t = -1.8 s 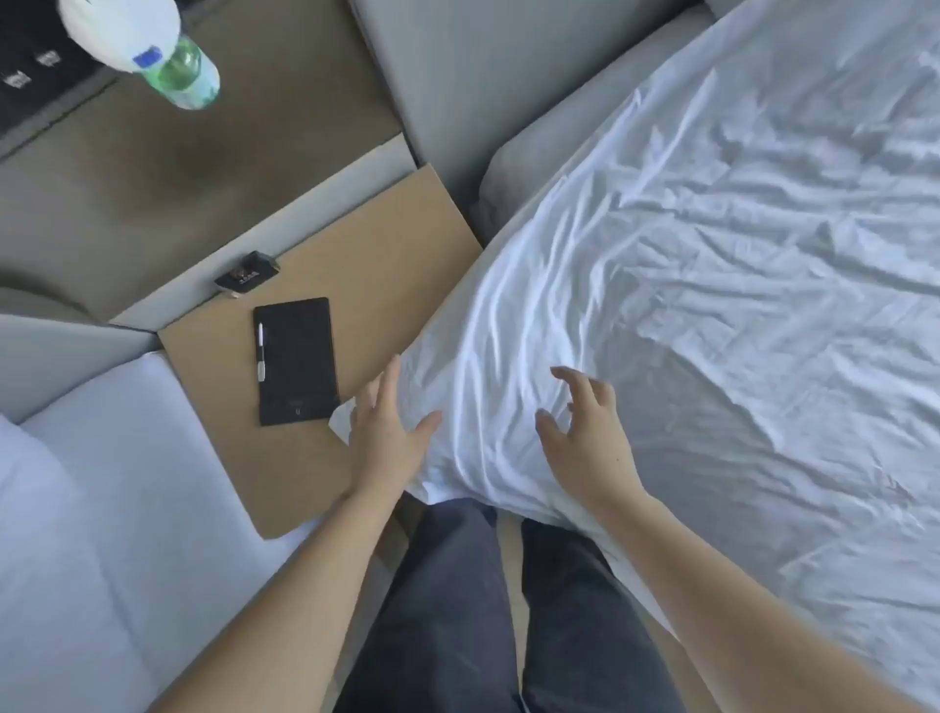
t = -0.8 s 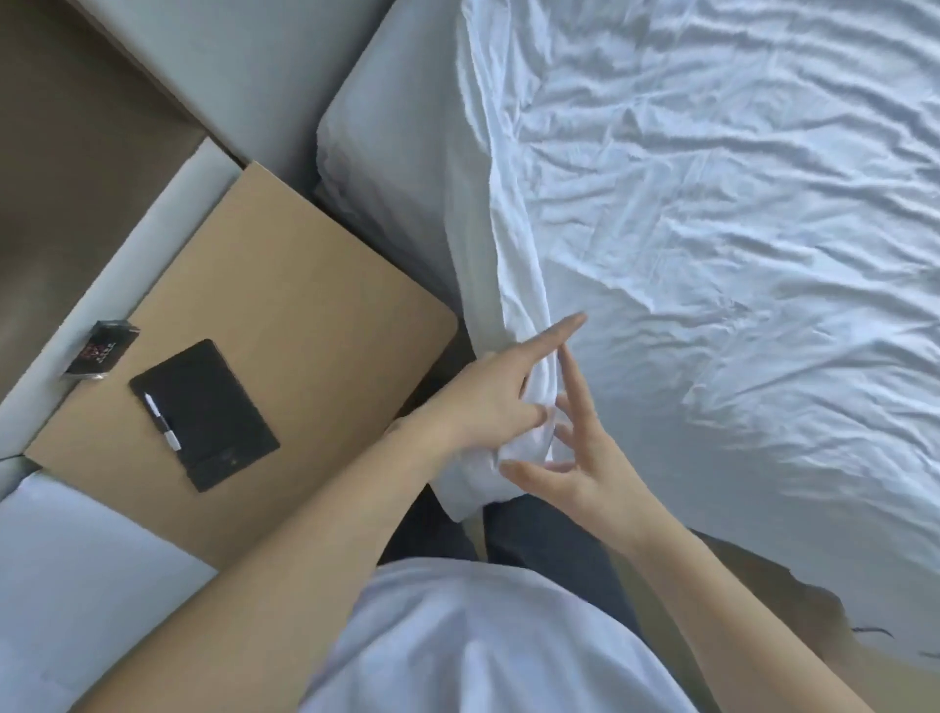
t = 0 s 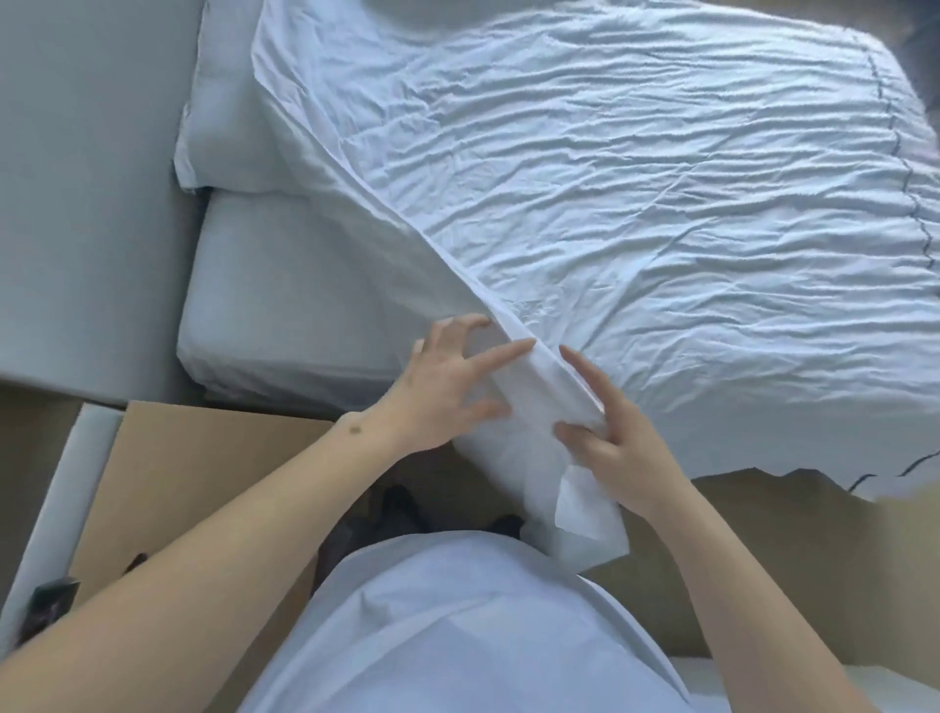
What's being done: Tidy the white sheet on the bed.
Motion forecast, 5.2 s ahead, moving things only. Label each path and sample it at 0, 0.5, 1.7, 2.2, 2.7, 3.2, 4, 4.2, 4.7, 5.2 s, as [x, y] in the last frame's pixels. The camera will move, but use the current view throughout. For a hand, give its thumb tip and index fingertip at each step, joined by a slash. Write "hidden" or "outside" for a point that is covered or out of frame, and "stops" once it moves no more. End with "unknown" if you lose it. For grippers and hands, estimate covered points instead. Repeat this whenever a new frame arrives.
white quilt with a dark stripe: [617, 235] [755, 233] [771, 197] [893, 310] [749, 359] [724, 350] [643, 379] [611, 397] [599, 383] [617, 413]
left hand: [507, 403]/[529, 339] [675, 333]/[748, 283] [805, 309]/[821, 265] [863, 464]/[904, 437] [774, 438]/[795, 432] [759, 446]/[787, 439] [584, 464]/[616, 466] [545, 471]/[579, 478] [527, 473]/[562, 480] [528, 476]/[562, 513]
right hand: [562, 425]/[558, 350] [799, 442]/[790, 398] [886, 442]/[883, 407] [890, 597]/[911, 565] [760, 537]/[753, 513] [733, 503]/[740, 488] [593, 497]/[606, 499] [537, 484]/[548, 497] [545, 473]/[557, 471] [522, 528]/[535, 528]

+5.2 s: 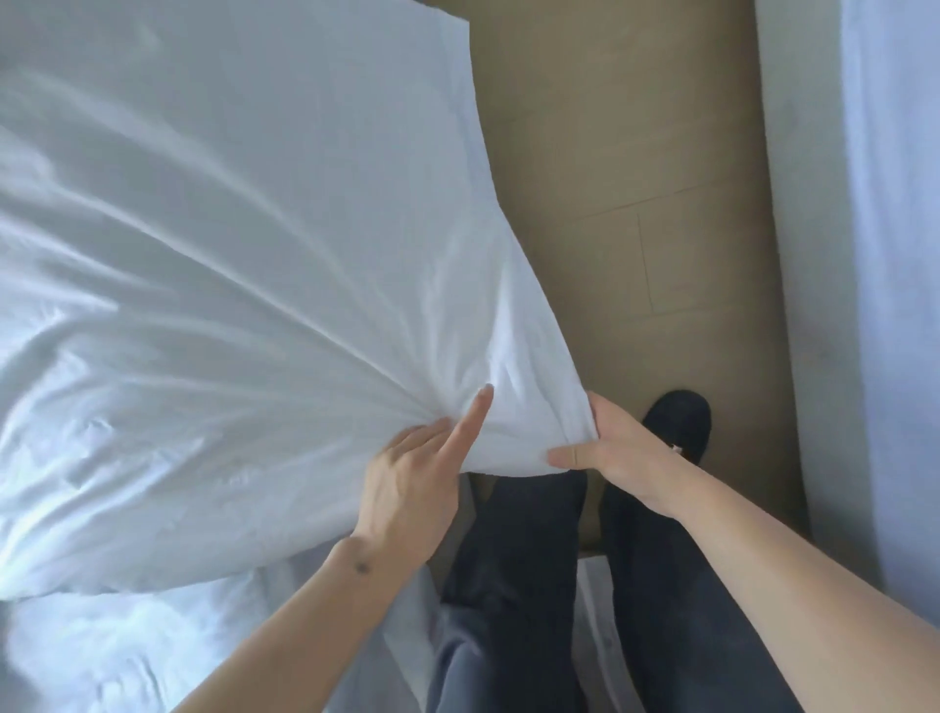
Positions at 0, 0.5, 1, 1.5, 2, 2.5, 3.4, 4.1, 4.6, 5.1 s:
white quilt with a dark stripe: [250, 294] [291, 288] [64, 185] stops
left hand: [425, 474]/[476, 385] [498, 606]/[532, 514] [589, 584]/[531, 349] unknown
right hand: [537, 459]/[538, 399] [594, 545]/[600, 486] [880, 623]/[863, 414] unknown

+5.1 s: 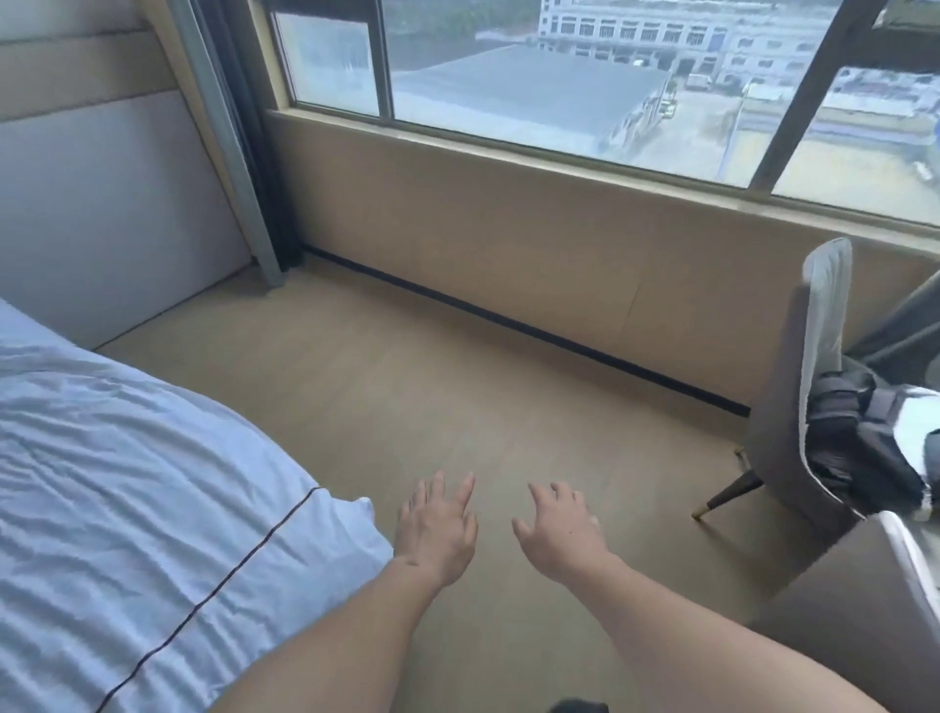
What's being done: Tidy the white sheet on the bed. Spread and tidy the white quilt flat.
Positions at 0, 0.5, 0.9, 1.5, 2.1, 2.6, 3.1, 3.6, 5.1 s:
white quilt with a dark stripe: [132, 529] [132, 529] [132, 529] [132, 529] [132, 529] [132, 529] [132, 529] outside outside
left hand: [469, 508]/[467, 471] [421, 369]/[399, 352] [362, 348]/[338, 345] [250, 283]/[225, 280] [126, 254]/[95, 257] outside outside outside [79, 316]/[42, 332]
right hand: [515, 514]/[532, 483] [464, 357]/[462, 343] [391, 319]/[377, 308] [279, 252]/[268, 246] [144, 235]/[116, 234] [40, 267]/[3, 268] outside outside [82, 295]/[64, 309]

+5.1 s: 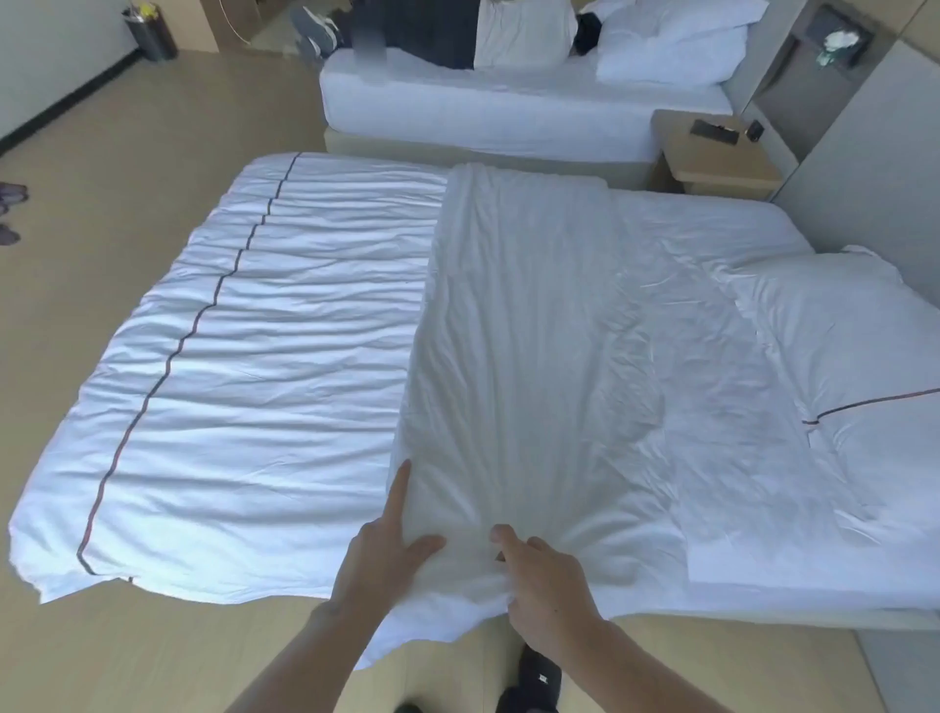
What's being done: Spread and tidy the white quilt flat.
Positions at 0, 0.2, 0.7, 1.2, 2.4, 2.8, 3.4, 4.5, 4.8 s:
white quilt with a dark stripe: [382, 382] [413, 389] [433, 414] [433, 414] [624, 496] [616, 494] [500, 447] [414, 351] [414, 351]
left hand: [441, 533]/[400, 456] [440, 574]/[403, 505] [583, 595]/[570, 535] [676, 591]/[684, 537] [694, 617]/[719, 576] [656, 627]/[686, 589] [486, 595]/[474, 553] outside outside
right hand: [523, 586]/[494, 533] [518, 640]/[490, 565] [647, 598]/[665, 555] [690, 623]/[724, 608] [700, 647]/[713, 660] [696, 673]/[721, 672] [556, 607]/[576, 567] [51, 525]/[70, 492] outside

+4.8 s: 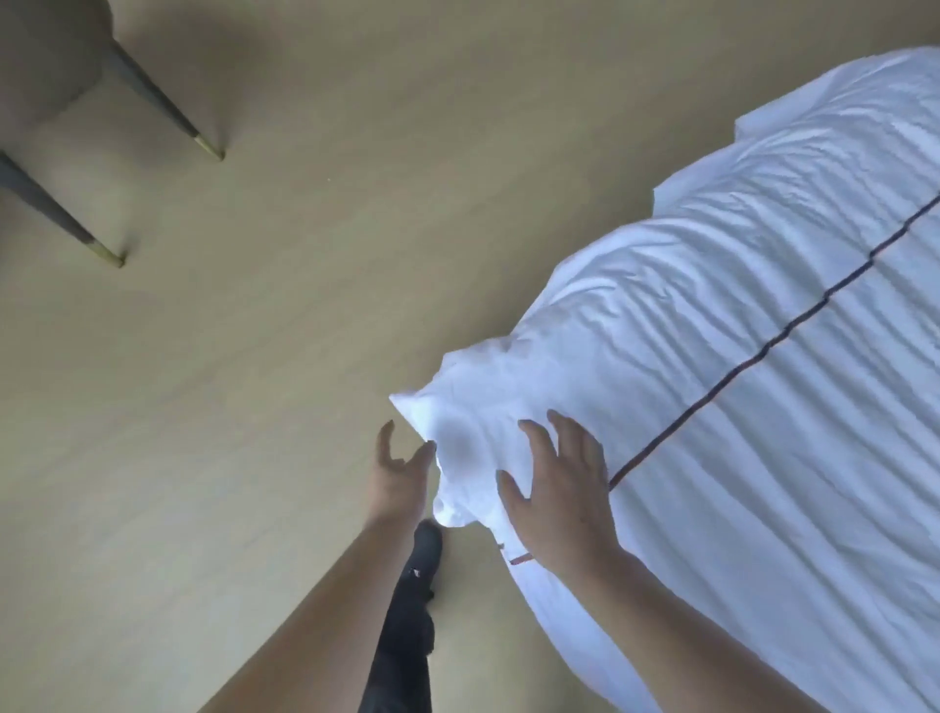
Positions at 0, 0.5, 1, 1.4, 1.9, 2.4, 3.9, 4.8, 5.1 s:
white quilt with a dark stripe: [749, 382] [588, 348] [572, 359] [613, 320] outside outside hidden outside outside
left hand: [433, 443]/[391, 419] [410, 435]/[375, 419] [387, 405]/[345, 385] [456, 362]/[390, 277] outside unknown
right hand: [501, 475]/[521, 428] [430, 411]/[451, 386] [447, 388]/[443, 388] [509, 378]/[508, 381] outside outside unknown

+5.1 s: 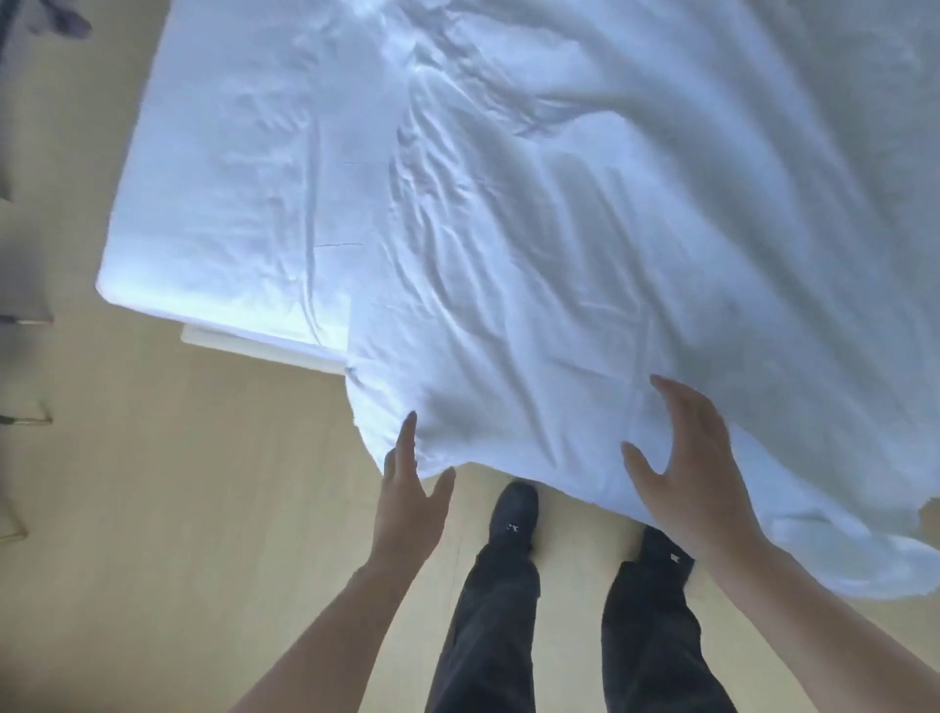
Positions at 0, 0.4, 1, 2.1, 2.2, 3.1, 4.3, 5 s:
white quilt with a dark stripe: [617, 265] [543, 277] [442, 291] [584, 317] [591, 309] [728, 145] [915, 293] [928, 213]
left hand: [451, 467]/[410, 407] [398, 414]/[316, 363] [331, 445]/[295, 438] [531, 479]/[521, 435] [582, 529]/[576, 479] outside outside outside
right hand: [631, 449]/[657, 380] [463, 425]/[458, 355] [374, 423]/[356, 365] [667, 483]/[721, 442] [651, 525]/[686, 468] outside outside outside

